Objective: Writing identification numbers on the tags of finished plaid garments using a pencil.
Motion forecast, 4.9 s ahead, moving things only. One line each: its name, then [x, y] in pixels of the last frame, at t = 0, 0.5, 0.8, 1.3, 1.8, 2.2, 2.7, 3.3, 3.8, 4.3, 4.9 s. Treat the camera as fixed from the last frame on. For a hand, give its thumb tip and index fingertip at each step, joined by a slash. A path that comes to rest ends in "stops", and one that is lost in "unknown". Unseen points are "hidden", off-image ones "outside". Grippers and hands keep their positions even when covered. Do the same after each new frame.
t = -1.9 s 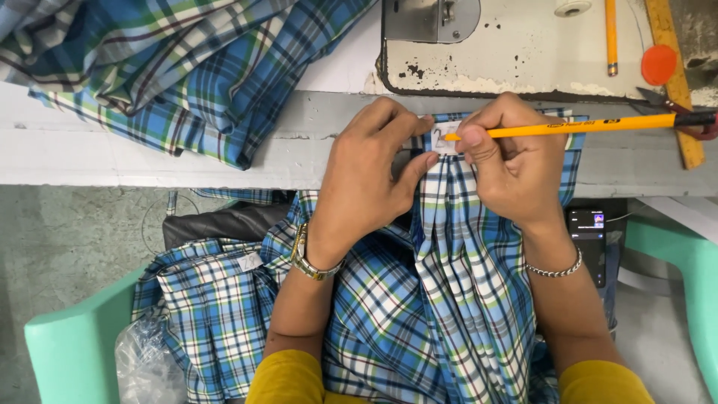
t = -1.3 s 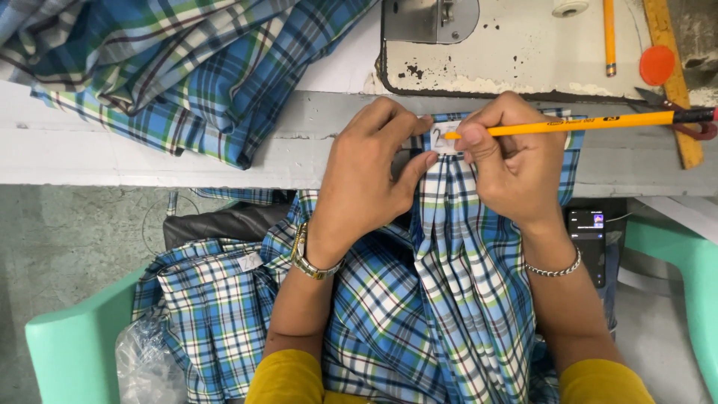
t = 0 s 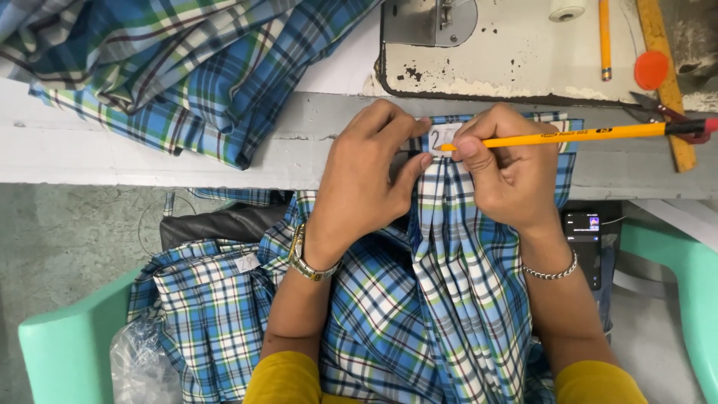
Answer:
yellow pencil with black ferrule and red eraser: [579, 136] [578, 135] [583, 132] [587, 125] [584, 121] [580, 122] [579, 117] [584, 118] [581, 116] stops
right hand: [461, 137]/[462, 154] [464, 132]/[463, 152] [465, 132]/[466, 152] [487, 117]/[480, 135] [473, 113]/[477, 135] [468, 119]/[468, 141] [475, 120]/[476, 144] [486, 118]/[480, 139] [476, 113]/[474, 134] stops

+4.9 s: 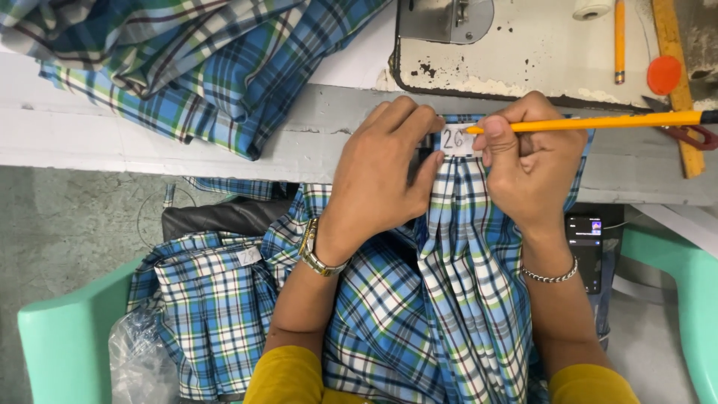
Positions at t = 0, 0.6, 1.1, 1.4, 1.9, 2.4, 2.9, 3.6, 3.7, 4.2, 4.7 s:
right hand: [487, 112]/[487, 135] [483, 116]/[481, 139] [487, 112]/[484, 133] [483, 119]/[478, 140] [486, 122]/[479, 143] [489, 123]/[484, 142] [486, 121]/[480, 144] [487, 119]/[480, 145] [490, 118]/[483, 142] [485, 125]/[478, 146] [489, 122]/[483, 145]

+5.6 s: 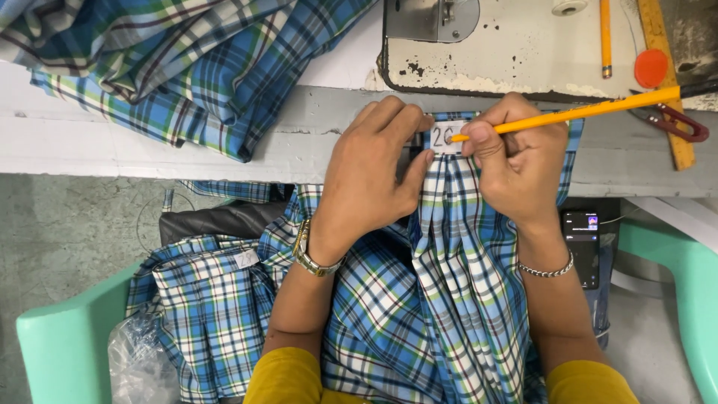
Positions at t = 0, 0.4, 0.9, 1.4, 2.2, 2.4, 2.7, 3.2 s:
yellow pencil with black ferrule and red eraser: [585, 110] [588, 113] [595, 164] [592, 73] stops
blue plaid pleated skirt tagged 26: [468, 264] [468, 265] [485, 281] [499, 306] outside outside [626, 352] outside
left hand: [429, 153]/[427, 131] [429, 155]/[427, 132] [441, 160]/[441, 127] [457, 197]/[461, 140] [530, 376]/[526, 317] outside outside/[516, 361] [27, 342]/outside
right hand: [471, 120]/[467, 138] [470, 111]/[470, 135] [572, 116]/[552, 98] [637, 117]/[634, 69] [599, 331]/[646, 298] outside outside outside

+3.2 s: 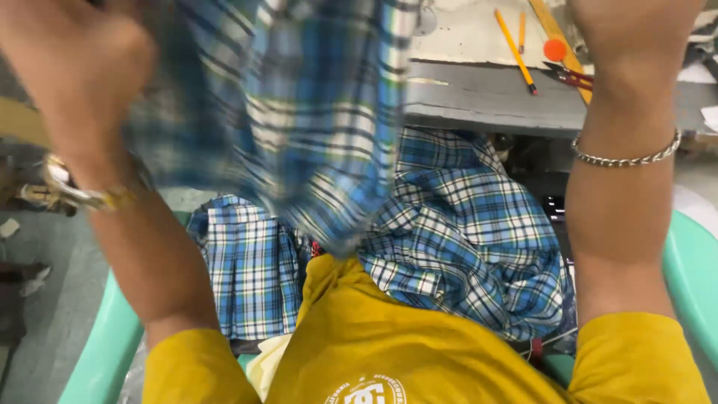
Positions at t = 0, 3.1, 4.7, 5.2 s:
blue plaid pleated skirt tagged 26: [286, 112] [561, 311] hidden hidden
left hand: [215, 48]/[167, 53] outside/[477, 350] [224, 211]/[231, 197] [244, 227]/[236, 229]

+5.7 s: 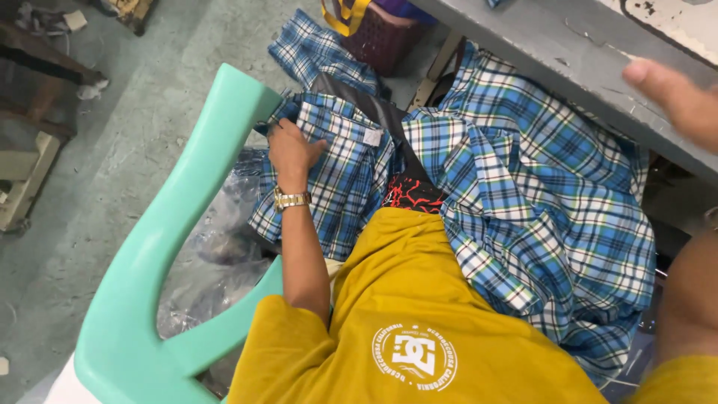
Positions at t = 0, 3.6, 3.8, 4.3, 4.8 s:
blue plaid pleated skirt with white tag: [325, 177] [576, 178] [578, 171] [613, 158] [640, 124]
left hand: [327, 142]/[288, 127] [645, 62]/[600, 56] [637, 69]/[603, 58] [715, 112]/[709, 63] outside/[672, 80]
right hand: [620, 60]/[636, 60] outside outside outside outside

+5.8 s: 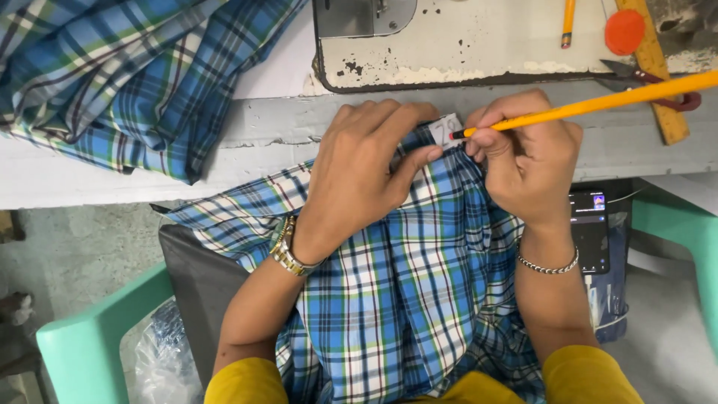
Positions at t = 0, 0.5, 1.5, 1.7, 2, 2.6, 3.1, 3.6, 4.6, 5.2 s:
yellow pencil with black ferrule and red eraser: [586, 107] [580, 103] [571, 99] [569, 103] [568, 120] [562, 111] [557, 104] [556, 109] [555, 79] [549, 102]
left hand: [444, 151]/[433, 123] [438, 148]/[427, 128] [439, 152]/[430, 130] [440, 152]/[431, 126] [440, 153]/[432, 125] [438, 155]/[429, 130] [437, 155]/[428, 131] [440, 153]/[424, 132] [440, 155]/[425, 130] [439, 152]/[415, 137]
right hand: [480, 122]/[482, 123] [483, 113]/[473, 127] [475, 120]/[469, 131] [477, 122]/[469, 132] [478, 122]/[467, 134] [475, 115]/[466, 125] [471, 113]/[459, 125] [468, 113]/[457, 125] [467, 118]/[463, 128] [466, 109]/[455, 121]

